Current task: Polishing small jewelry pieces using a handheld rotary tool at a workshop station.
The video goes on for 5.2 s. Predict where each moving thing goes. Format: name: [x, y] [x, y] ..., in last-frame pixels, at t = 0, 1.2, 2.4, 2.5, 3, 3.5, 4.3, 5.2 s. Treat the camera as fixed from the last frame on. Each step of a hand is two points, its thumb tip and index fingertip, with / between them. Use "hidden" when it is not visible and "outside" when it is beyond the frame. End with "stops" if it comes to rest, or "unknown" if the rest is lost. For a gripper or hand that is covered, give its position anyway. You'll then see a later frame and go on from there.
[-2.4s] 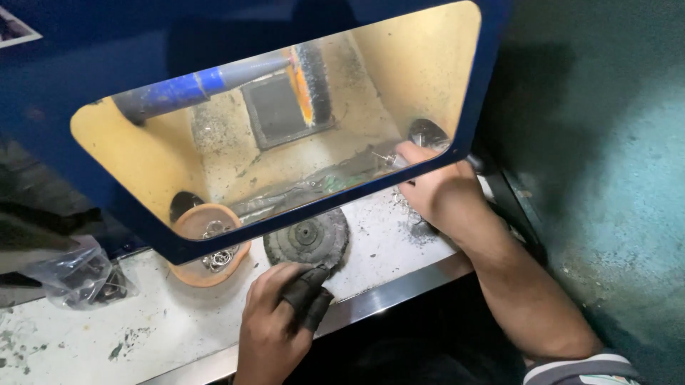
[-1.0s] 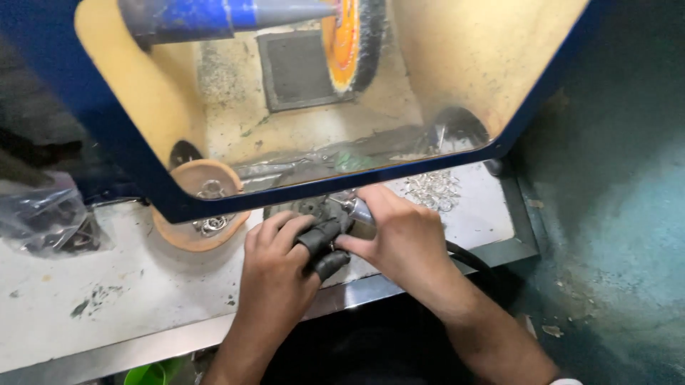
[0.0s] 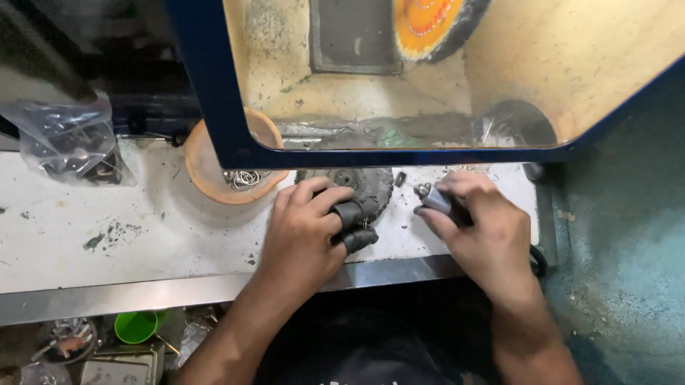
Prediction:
handheld rotary tool with black cable: [439, 200] [407, 226] [403, 227] [402, 227] [406, 228] [421, 225] [419, 227] [411, 226]
left hand: [369, 235]/[353, 222] [356, 233]/[351, 226] [341, 234]/[349, 230] [341, 234]/[350, 230] [339, 235]/[350, 229] [343, 232]/[350, 229] [347, 239]/[346, 235] [339, 242]/[343, 236]
right hand: [425, 207]/[442, 185] [388, 232]/[401, 215] [384, 234]/[398, 215] [384, 234]/[398, 215] [385, 233]/[399, 214] [399, 226]/[424, 208] [396, 236]/[413, 213] [389, 237]/[403, 212]

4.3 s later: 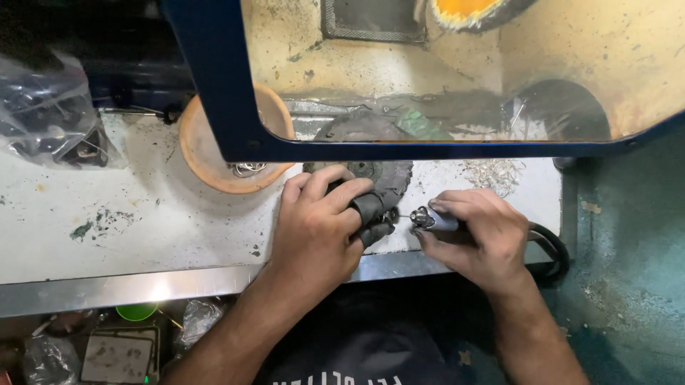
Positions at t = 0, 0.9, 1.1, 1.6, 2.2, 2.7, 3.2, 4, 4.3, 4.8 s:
handheld rotary tool with black cable: [441, 220] [431, 218] stops
right hand: [414, 229]/[435, 206] [405, 228]/[423, 203] stops

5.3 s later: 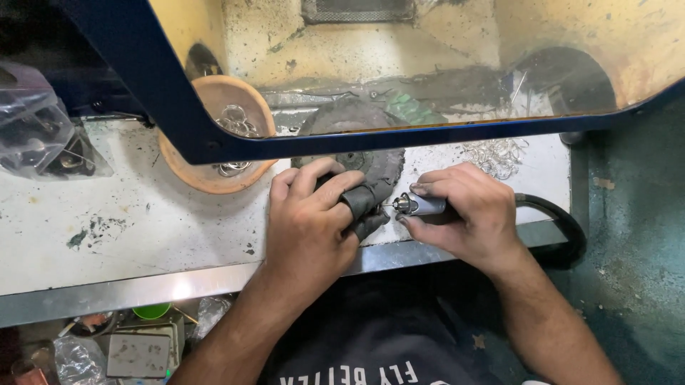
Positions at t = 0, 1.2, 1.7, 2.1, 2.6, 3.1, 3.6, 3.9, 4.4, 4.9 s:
handheld rotary tool with black cable: [426, 204] [422, 205] [441, 209] [495, 218] [496, 211] [490, 211] [492, 215] [520, 225] [590, 260] [574, 192]
small silver ring: [379, 210] [380, 210] [380, 209] [347, 202] [338, 164] [332, 206] hidden hidden hidden hidden
left hand: [342, 227]/[347, 224] [342, 226]/[348, 221] [368, 217]/[362, 208] [351, 215]/[349, 182] [329, 181]/[358, 160] [329, 214]/[349, 185] [223, 181]/[198, 167] [296, 250]/[274, 238] [293, 265]/[287, 260] [293, 269]/[295, 254]
right hand: [401, 213]/[418, 190] [398, 214]/[413, 189] [415, 210]/[437, 193] [469, 211]/[501, 207] [466, 213]/[499, 202] [468, 209]/[495, 201] [468, 213]/[500, 205] [489, 235]/[526, 221] [560, 249]/[606, 254] [538, 189]/[573, 173]

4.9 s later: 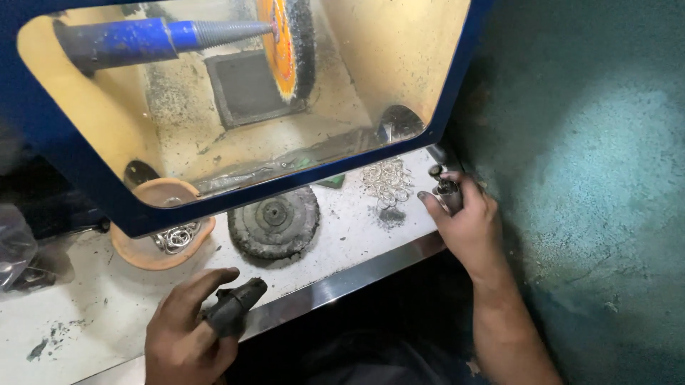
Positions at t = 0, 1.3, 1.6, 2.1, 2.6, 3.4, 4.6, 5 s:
handheld rotary tool with black cable: [449, 195] [416, 196] [413, 196] [418, 197] [414, 191] [316, 214] [359, 189] [360, 189]
small silver ring: hidden [389, 212] [389, 212] [389, 212] [397, 202] [299, 243] stops
left hand: [235, 311]/[235, 298] [241, 304]/[236, 287] [240, 300]/[238, 284] [241, 301]/[237, 284] [235, 299]/[238, 284] [282, 288]/[263, 254] [309, 255]/[287, 249] [309, 255]/[289, 249]
right hand: [424, 200]/[445, 182] [402, 203]/[404, 179] [400, 203]/[402, 176] [401, 201]/[406, 178] [403, 203]/[405, 178] [307, 242]/[306, 199] [351, 198]/[368, 177] [356, 200]/[367, 175]

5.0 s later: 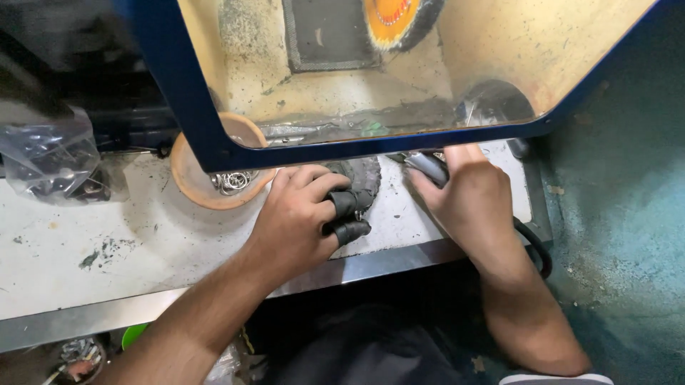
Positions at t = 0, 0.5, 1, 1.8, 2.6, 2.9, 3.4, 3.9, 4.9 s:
handheld rotary tool with black cable: [428, 167] [413, 214] [400, 209] stops
left hand: [366, 226]/[345, 215] [352, 222]/[342, 216] [347, 225]/[340, 220] [341, 223]/[335, 220] [332, 226]/[337, 221] [337, 225]/[340, 218] [334, 224]/[336, 221] [336, 223]/[338, 220] [342, 220]/[341, 218]
right hand: [420, 178]/[439, 152] [393, 221]/[407, 203] [378, 219]/[392, 199] [384, 220]/[397, 199] stops

